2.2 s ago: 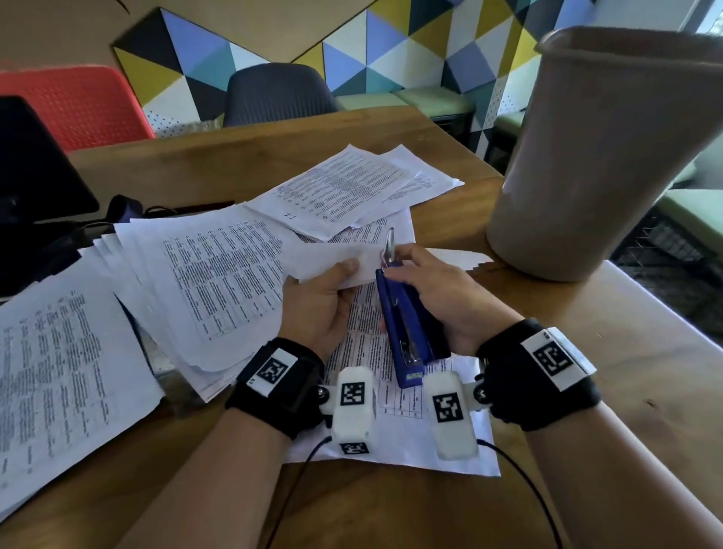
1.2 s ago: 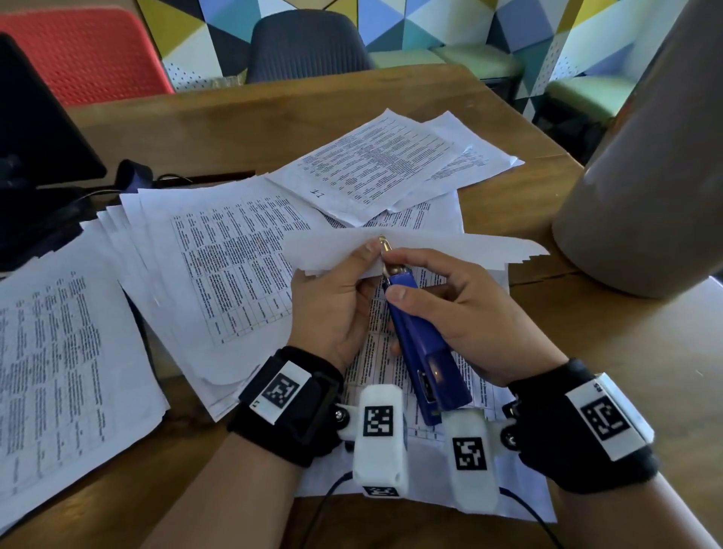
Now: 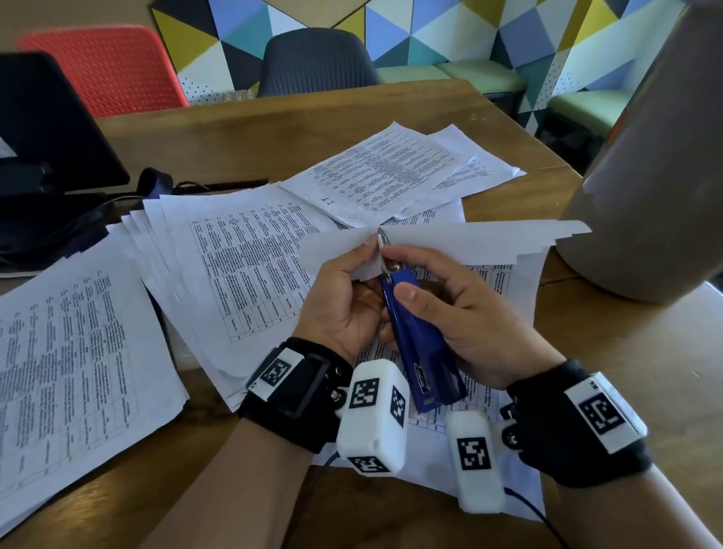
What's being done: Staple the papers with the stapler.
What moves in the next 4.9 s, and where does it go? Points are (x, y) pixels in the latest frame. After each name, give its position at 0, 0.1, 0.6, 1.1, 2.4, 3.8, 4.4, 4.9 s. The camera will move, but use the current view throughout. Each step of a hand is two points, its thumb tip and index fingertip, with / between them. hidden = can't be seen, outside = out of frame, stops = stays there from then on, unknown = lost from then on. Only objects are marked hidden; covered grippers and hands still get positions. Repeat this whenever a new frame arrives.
blue stapler: (420, 337) (420, 337) (426, 340) (430, 342) (431, 341) (434, 333) (426, 340) (425, 342)
set of printed sheets: (435, 362) (436, 362) (421, 364) (422, 361) (408, 363) stops
left hand: (377, 239)/(386, 252) (378, 240)/(386, 252) (383, 246)/(378, 239) (381, 246)/(378, 238) (392, 248)/(387, 238) (382, 245)/(383, 248) (386, 240)/(385, 237) (389, 239)/(397, 243)
right hand: (401, 291)/(385, 252) (403, 290)/(385, 251) (397, 291)/(388, 254) (402, 291)/(389, 254) (392, 297)/(405, 271) (410, 273)/(399, 249) (394, 300)/(400, 256) (393, 304)/(400, 258)

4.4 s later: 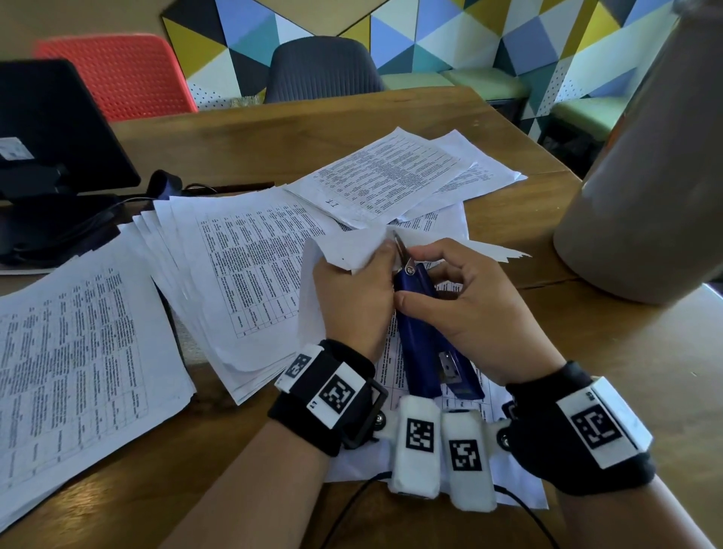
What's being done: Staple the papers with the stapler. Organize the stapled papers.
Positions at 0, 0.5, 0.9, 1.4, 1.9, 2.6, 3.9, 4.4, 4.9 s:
blue stapler: (427, 336) (426, 338) (461, 320) (478, 393) (511, 527) outside hidden outside (604, 371)
set of printed sheets: (407, 357) (405, 358) (409, 340) (393, 347) (412, 414) (445, 428) (466, 367) (466, 361) (434, 348)
left hand: (389, 240)/(388, 238) (392, 239)/(399, 243) (371, 221)/(312, 211) (358, 214)/(337, 226) (398, 223)/(366, 217) (414, 302)/(400, 274) (432, 218)/(415, 203) (424, 216)/(403, 200) (388, 192)/(378, 186)
right hand: (396, 298)/(402, 255) (394, 301)/(402, 258) (438, 272)/(431, 238) (426, 303)/(411, 276) (426, 345)/(409, 305) (446, 336)/(431, 280) outside outside (531, 301)/(542, 300)

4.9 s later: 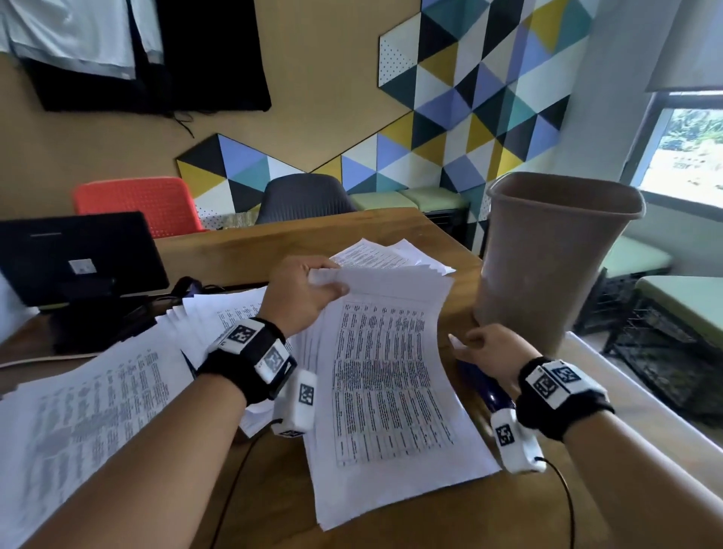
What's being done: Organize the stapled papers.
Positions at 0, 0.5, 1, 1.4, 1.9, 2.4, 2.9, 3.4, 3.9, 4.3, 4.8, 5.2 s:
blue stapler: (483, 383) (517, 399) stops
set of printed sheets: (384, 379) (404, 345) (407, 295) (401, 292) (409, 305) (415, 307) (407, 318) (415, 313) (417, 313) (420, 320) (416, 285) (406, 297)
left hand: (349, 285)/(343, 282) (359, 243)/(331, 217) (346, 260)/(333, 221) (340, 252)/(324, 225) (332, 185)/(339, 151) (334, 178)/(328, 165) (327, 205)/(313, 166) (345, 191)/(331, 195) (364, 217)/(344, 192) (349, 214)/(361, 192) (347, 252)/(346, 230) (337, 293)/(332, 258)
right hand: (453, 352)/(463, 352) (447, 306)/(439, 281) (448, 271)/(477, 232) (445, 286)/(450, 264) (454, 283)/(453, 265) (455, 281)/(457, 271) (450, 284)/(451, 273) (459, 283)/(457, 268) (458, 285)/(455, 268) (459, 284)/(457, 273) (462, 266)/(459, 253) (448, 290)/(446, 282)

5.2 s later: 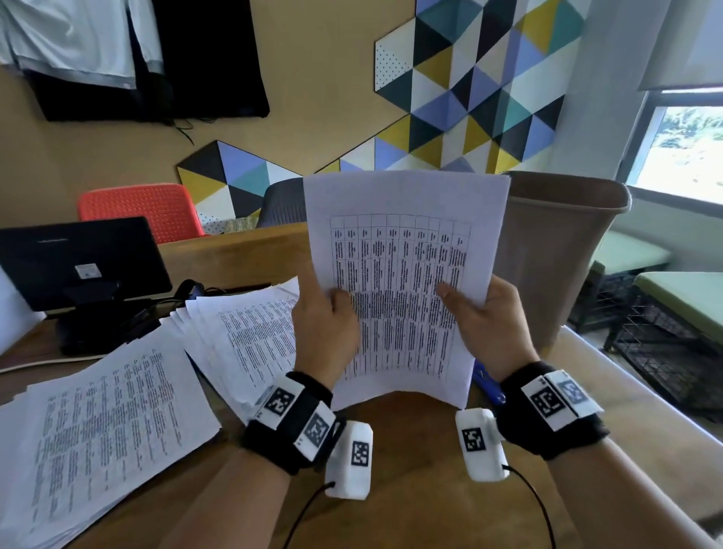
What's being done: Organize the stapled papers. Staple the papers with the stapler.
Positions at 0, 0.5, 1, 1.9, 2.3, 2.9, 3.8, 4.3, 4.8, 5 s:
blue stapler: (488, 385) (488, 385) (485, 365) (428, 292) (429, 296) (458, 297) (483, 371) (481, 362) (484, 349) (486, 345)
set of printed sheets: (401, 292) (390, 355) (385, 409) (414, 463) (430, 472) (429, 449) (374, 349) (387, 343) (355, 253) (374, 269)
left hand: (335, 290)/(329, 256) (319, 271)/(325, 265) (329, 328)/(339, 320) (382, 351)/(388, 346) (394, 351)/(401, 351) (375, 351)/(380, 354) (303, 312)/(311, 300) (323, 328)/(317, 323) (323, 267)/(329, 273) (356, 289)/(359, 298)
right hand: (441, 284)/(439, 277) (430, 320)/(425, 316) (482, 360)/(498, 356) (425, 277)/(431, 280) (431, 261)/(432, 276) (485, 255)/(477, 257) (476, 358)/(485, 362) (470, 357)/(477, 355) stops

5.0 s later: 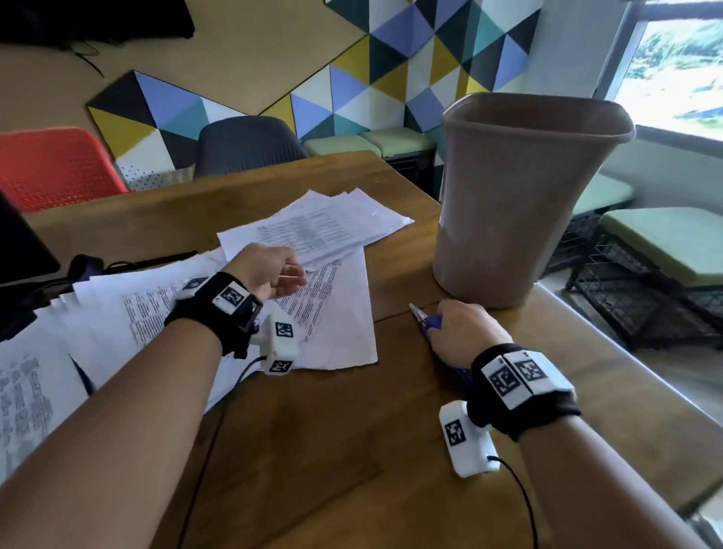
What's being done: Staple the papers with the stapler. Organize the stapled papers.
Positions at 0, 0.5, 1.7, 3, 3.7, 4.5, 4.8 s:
blue stapler: (445, 342) (443, 340) (442, 337) (369, 339) (361, 380) (334, 409) (329, 411)
set of printed sheets: (152, 317) (194, 324) (270, 459) (303, 403) (295, 421) (276, 419) (279, 418)
left hand: (294, 256)/(298, 267) (311, 354)/(288, 312) (250, 419)/(215, 311) (270, 296)/(203, 285) (298, 327)/(299, 325) (282, 336)/(281, 322) (281, 336)/(279, 320)
right hand: (431, 331)/(440, 329) (430, 332)/(438, 328) (428, 329)/(443, 329) (333, 292)/(350, 291) (315, 296)/(332, 334) (292, 356)/(280, 337) (288, 358)/(273, 336)

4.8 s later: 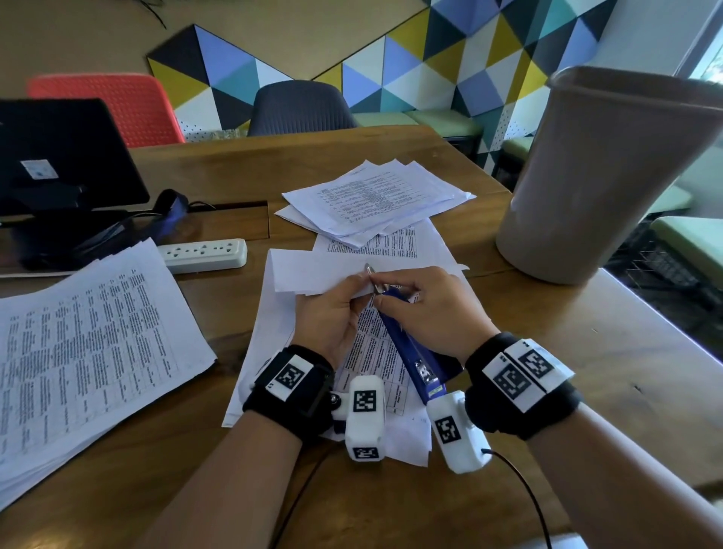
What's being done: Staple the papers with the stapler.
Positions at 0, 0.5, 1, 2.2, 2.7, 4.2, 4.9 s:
blue stapler: (412, 345) (408, 344) (402, 349) (406, 349) (394, 349) (396, 348) (397, 340)
left hand: (364, 278)/(360, 264) (359, 266)/(344, 259) (356, 269)/(347, 262) (358, 268)/(343, 262) (349, 266)/(343, 262) (356, 274)/(352, 265) (358, 270)/(348, 264)
right hand: (378, 294)/(365, 273) (372, 292)/(361, 286) (371, 290)/(360, 282) (375, 294)/(360, 290) (366, 287)/(354, 273) (363, 289)/(353, 286) (363, 285)/(353, 277)

